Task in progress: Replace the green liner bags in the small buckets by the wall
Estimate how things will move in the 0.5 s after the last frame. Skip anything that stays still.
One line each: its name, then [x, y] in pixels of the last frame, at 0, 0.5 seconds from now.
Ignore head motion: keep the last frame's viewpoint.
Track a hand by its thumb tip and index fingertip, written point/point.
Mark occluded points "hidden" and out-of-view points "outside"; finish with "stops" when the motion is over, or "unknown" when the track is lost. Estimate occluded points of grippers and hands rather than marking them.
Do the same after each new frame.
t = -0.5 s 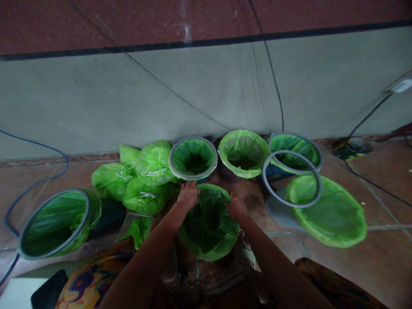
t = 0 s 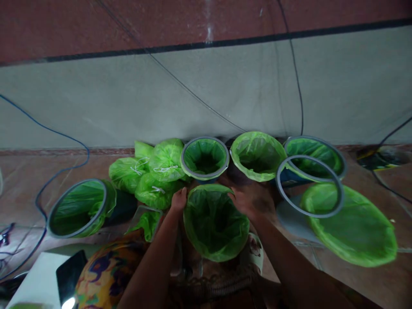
left hand: [187, 188]/[191, 193] [200, 195]/[200, 192]

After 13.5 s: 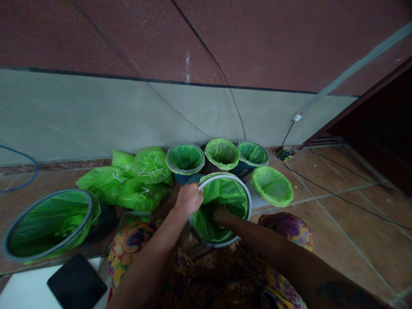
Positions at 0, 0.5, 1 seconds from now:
blue bucket: [219, 215] [213, 217] [222, 196]
green liner bag: [220, 209] [213, 214] [222, 191]
gray plastic rim ring: [220, 209] [213, 213] [222, 191]
right hand: [214, 223]/[212, 219] [221, 185]/[220, 181] unknown

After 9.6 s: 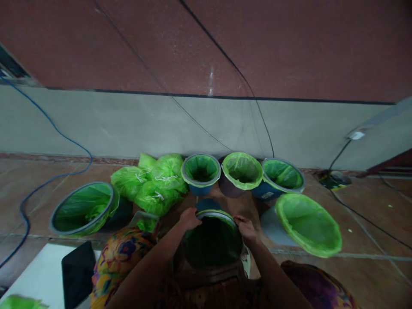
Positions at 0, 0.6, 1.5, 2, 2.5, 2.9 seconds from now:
left hand: [199, 223]/[198, 217] [210, 220]/[209, 223] [203, 215]/[205, 220] [211, 212]/[211, 218] [204, 214]/[205, 218] [205, 212]/[207, 215]
right hand: [232, 216]/[231, 219] [227, 217]/[227, 216] [226, 216]/[226, 215] [223, 218]/[223, 216] stops

